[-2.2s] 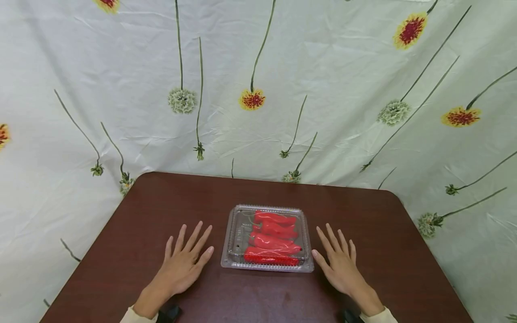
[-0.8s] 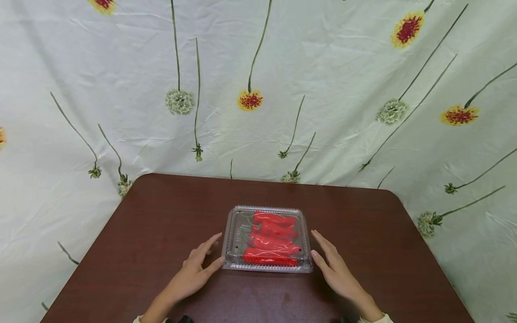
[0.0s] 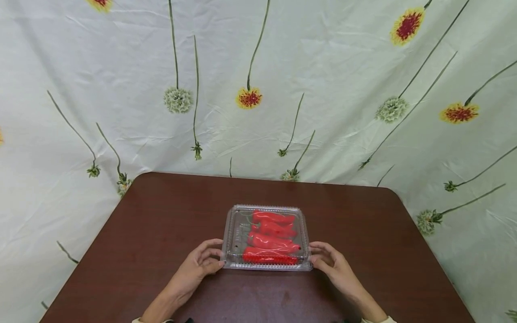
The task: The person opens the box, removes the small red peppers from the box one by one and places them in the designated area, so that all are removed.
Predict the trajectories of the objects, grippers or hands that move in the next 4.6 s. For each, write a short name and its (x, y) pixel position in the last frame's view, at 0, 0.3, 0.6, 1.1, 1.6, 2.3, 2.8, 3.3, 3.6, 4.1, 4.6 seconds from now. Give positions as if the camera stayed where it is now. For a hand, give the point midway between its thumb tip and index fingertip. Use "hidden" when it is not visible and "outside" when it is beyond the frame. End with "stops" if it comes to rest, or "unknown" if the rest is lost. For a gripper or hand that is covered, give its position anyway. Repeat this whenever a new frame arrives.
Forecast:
left hand: (215, 252) (214, 253) (215, 254) (215, 255) (216, 257) (215, 255) (214, 246) (212, 239) (210, 232) (211, 216) (209, 202)
right hand: (299, 251) (298, 255) (298, 256) (298, 257) (298, 257) (299, 255) (301, 247) (302, 240) (303, 234) (306, 221) (305, 207)

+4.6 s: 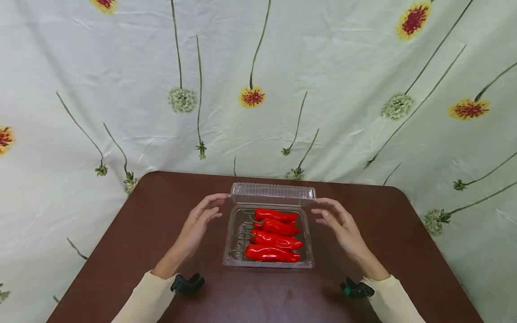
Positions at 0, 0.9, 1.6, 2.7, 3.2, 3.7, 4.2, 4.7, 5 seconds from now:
left hand: (212, 201) (220, 197) (223, 201) (225, 206) (225, 207) (225, 208) (223, 213) (223, 237) (225, 243)
right hand: (308, 206) (300, 198) (295, 202) (291, 208) stops

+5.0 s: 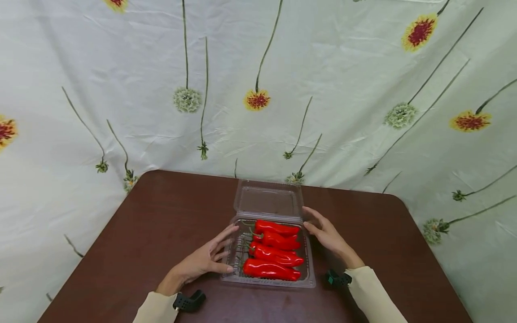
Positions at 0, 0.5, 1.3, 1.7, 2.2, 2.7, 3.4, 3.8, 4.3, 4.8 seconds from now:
small red pepper: (279, 240) (279, 240) (279, 240) (279, 240) (279, 240) (276, 240) (276, 240) (277, 236) (286, 232) (292, 230)
right hand: (293, 215) (291, 214) (267, 229) (260, 234) (257, 238) (255, 242) (255, 242) (258, 237) (265, 228) (273, 221)

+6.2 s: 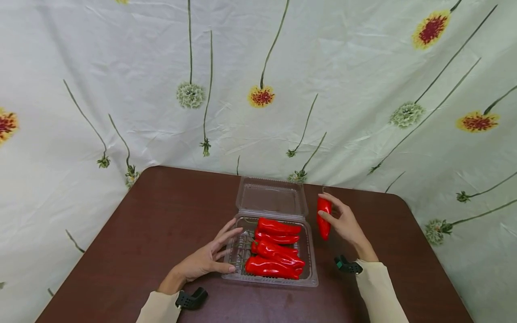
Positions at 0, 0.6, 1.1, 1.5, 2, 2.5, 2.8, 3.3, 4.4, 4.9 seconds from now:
right hand: (308, 203) (310, 208) (310, 212) (308, 213) (310, 213) (311, 210) (307, 209) (296, 219) (258, 257) (251, 267)

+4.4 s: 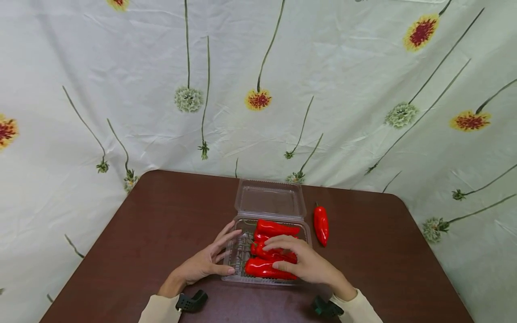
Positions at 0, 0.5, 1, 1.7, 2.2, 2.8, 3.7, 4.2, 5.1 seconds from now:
small red pepper: (270, 269) (270, 269) (270, 268) (271, 266) (274, 260) (283, 251) (306, 230) (328, 222) (336, 226)
right hand: (257, 258) (250, 268) (248, 269) (250, 268) (254, 258) (263, 248) (287, 224) (309, 211) (321, 212)

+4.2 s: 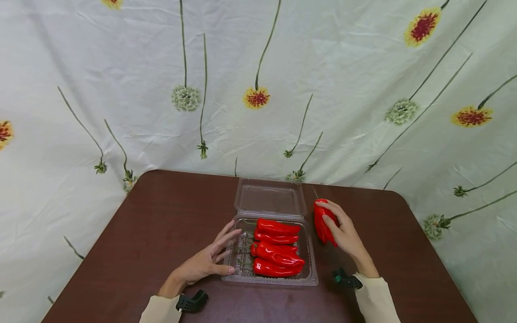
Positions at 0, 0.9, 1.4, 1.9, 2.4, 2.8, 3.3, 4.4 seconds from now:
right hand: (309, 210) (321, 211) (323, 211) (322, 210) (324, 209) (325, 209) (309, 207) (267, 242)

